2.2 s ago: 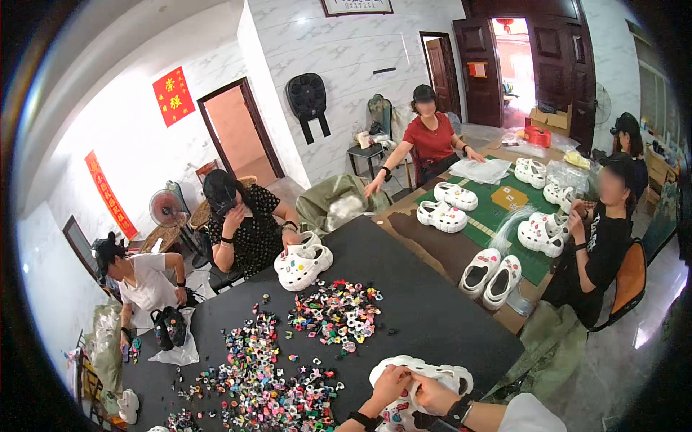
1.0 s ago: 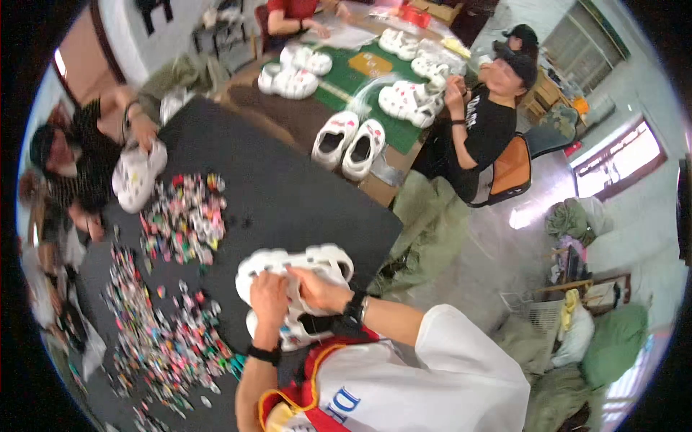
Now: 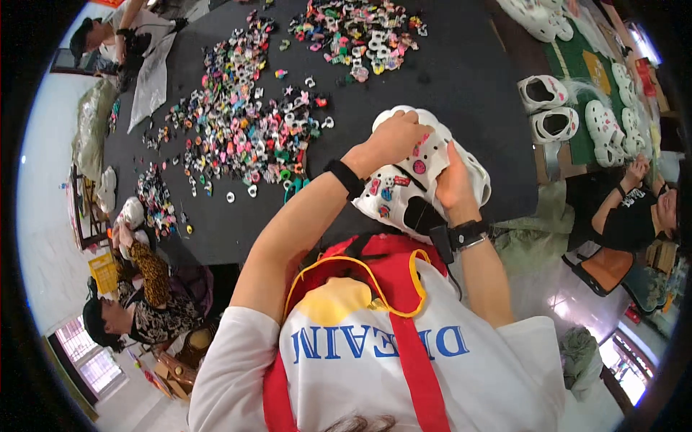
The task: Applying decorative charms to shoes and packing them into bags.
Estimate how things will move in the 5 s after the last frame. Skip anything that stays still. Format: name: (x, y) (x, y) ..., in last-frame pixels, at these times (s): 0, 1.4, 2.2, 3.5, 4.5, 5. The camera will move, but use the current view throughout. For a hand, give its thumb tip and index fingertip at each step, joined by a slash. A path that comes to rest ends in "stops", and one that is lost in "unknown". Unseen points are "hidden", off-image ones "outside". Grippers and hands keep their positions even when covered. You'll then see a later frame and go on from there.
white clog with pink charms: (435, 154) (437, 148) (434, 146) (405, 131) (406, 141) (406, 141)
left hand: (417, 142)/(428, 132) (405, 128)/(416, 117) (400, 130)/(403, 126) (335, 120)/(342, 101) (345, 141)/(349, 131) (341, 154)/(345, 143)
right hand: (450, 141)/(429, 132) (442, 134)/(425, 127) (436, 137)/(422, 129) (419, 116)/(402, 113) unknown

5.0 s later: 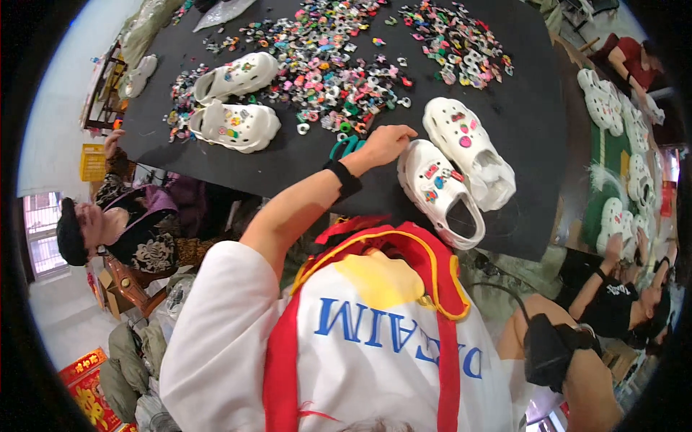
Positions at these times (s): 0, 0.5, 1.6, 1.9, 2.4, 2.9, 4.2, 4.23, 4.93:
white clog with red and blue charms: (440, 191) (440, 191) (433, 195) (431, 194) (425, 189) (436, 182) (432, 181) (432, 180) (427, 182)
left hand: (405, 140)/(411, 133) (449, 170)/(456, 164) (440, 183)/(444, 174) (434, 182)/(438, 175) (420, 145)/(420, 141) (405, 150)/(408, 148) (408, 170)/(411, 164) (408, 170)/(411, 164) (412, 184)/(421, 172)
right hand: (561, 424)/(581, 419) (575, 363)/(579, 352) (448, 183)/(440, 174) (445, 181)/(434, 174) (426, 168)/(415, 158) (442, 169)/(428, 166) (434, 174)/(423, 166) (433, 173)/(422, 165) (429, 181)/(419, 173)

